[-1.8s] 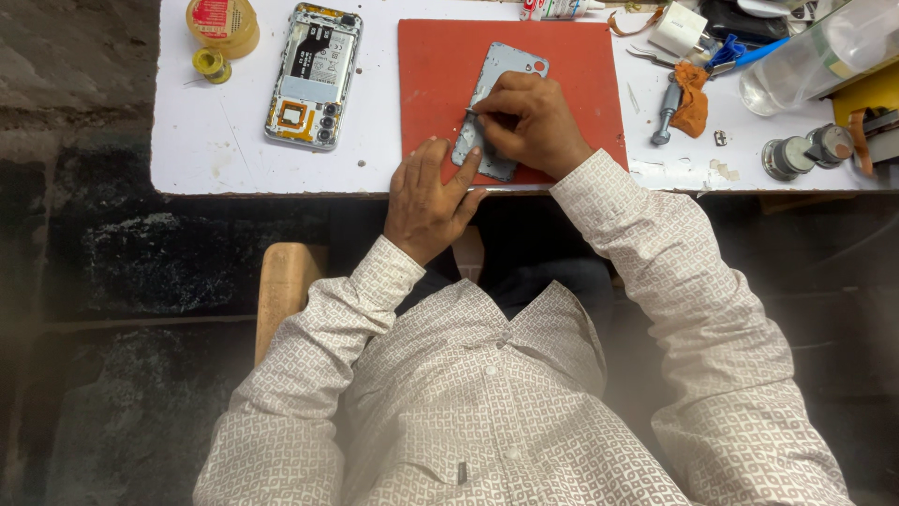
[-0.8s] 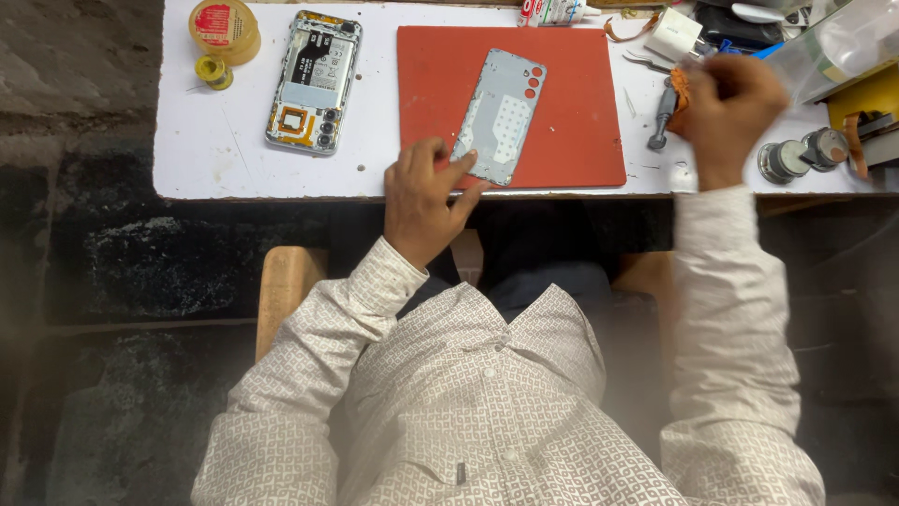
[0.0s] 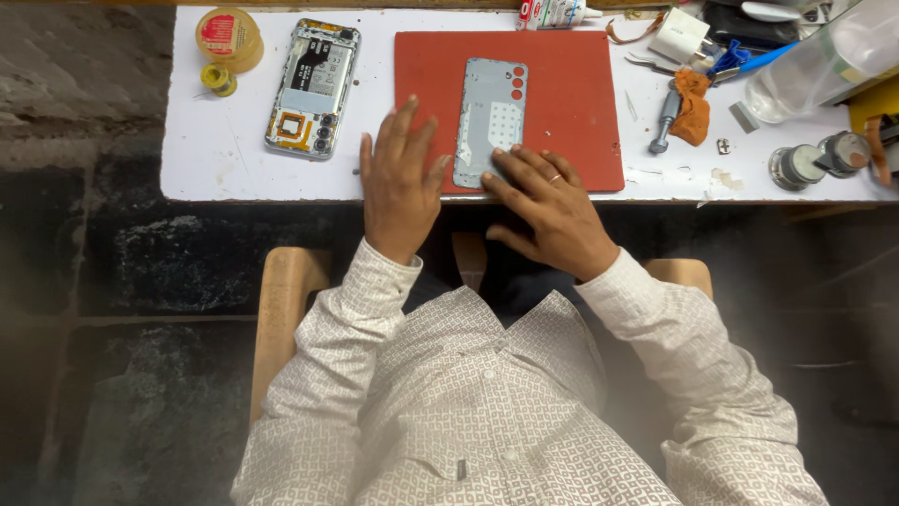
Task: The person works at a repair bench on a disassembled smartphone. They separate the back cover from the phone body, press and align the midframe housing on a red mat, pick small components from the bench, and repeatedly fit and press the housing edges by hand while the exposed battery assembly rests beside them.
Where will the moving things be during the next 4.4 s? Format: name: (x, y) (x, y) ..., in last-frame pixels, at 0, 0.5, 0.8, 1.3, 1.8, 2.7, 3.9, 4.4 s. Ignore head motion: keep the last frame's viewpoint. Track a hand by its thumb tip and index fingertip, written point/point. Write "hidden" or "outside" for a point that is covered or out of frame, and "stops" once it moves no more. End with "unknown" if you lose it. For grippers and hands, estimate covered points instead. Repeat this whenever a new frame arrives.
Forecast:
grey phone back cover: (490, 122) (649, 99) (666, 92) (650, 99) (643, 103) (615, 106) (555, 67) (551, 73)
left hand: (450, 157)/(429, 126) (513, 160)/(460, 104) (441, 124)/(445, 97) (461, 128)/(451, 132) (280, 50)/(269, 59) (319, 52)/(320, 66) (510, 109)/(509, 115) (508, 119)/(499, 121)
right hand: (495, 225)/(490, 176) (729, 125)/(733, 116) (756, 118)/(758, 114) (736, 123)/(741, 119) (733, 125)/(738, 119) (685, 144)/(689, 134) (544, 122)/(549, 104) (542, 126)/(551, 110)

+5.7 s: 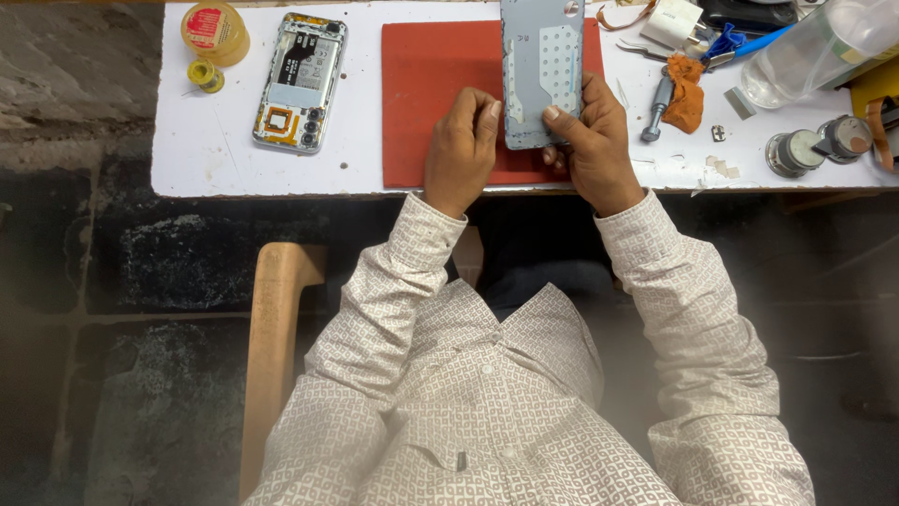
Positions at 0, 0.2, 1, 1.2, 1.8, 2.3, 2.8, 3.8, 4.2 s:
grey phone back cover: (542, 65) (536, 66) (530, 72) (525, 72) (553, 56) (545, 58) (543, 68) (553, 64) (553, 65)
left hand: (496, 104)/(492, 116) (497, 109)/(494, 112) (495, 115)/(484, 123) (496, 116)/(485, 124) (504, 106)/(501, 115) (505, 113)/(505, 117) (502, 121)/(493, 129) (405, 143)/(407, 169) (479, 153)/(474, 142)
right hand: (550, 106)/(551, 83) (541, 113)/(548, 87) (530, 134)/(535, 92) (540, 130)/(539, 88) (567, 103)/(557, 61) (555, 109)/(551, 80) (540, 132)/(541, 97) (557, 118)/(550, 75) (556, 118)/(553, 79)

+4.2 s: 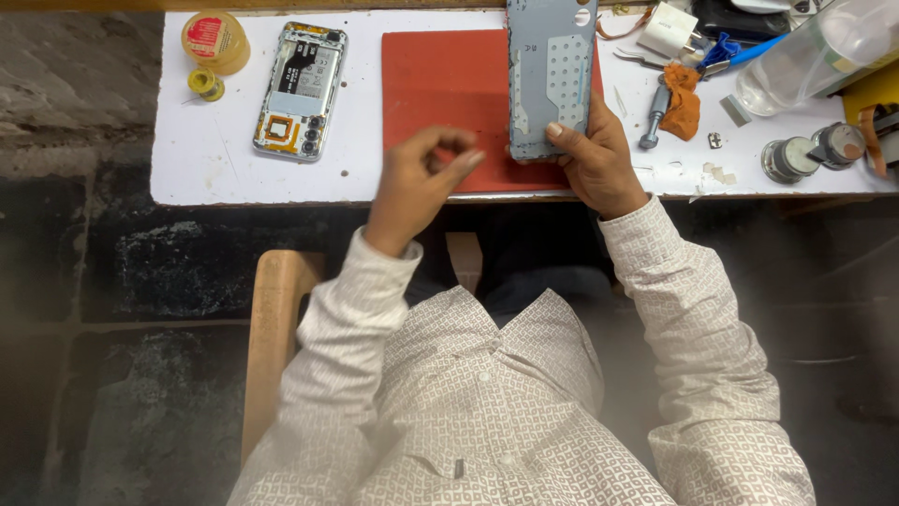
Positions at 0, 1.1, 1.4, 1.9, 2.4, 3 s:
grey phone back cover: (551, 73) (619, 53) (633, 52) (563, 62) (548, 69) (549, 79)
left hand: (479, 160)/(473, 149) (525, 141)/(481, 67) (585, 361)/(583, 336) (507, 97)/(511, 92) (501, 103)/(507, 107) (506, 112)/(493, 120)
right hand: (554, 126)/(550, 87) (599, 92)/(606, 61) (616, 88)/(620, 59) (558, 110)/(552, 86) (541, 121)/(540, 96) (540, 139)/(535, 114)

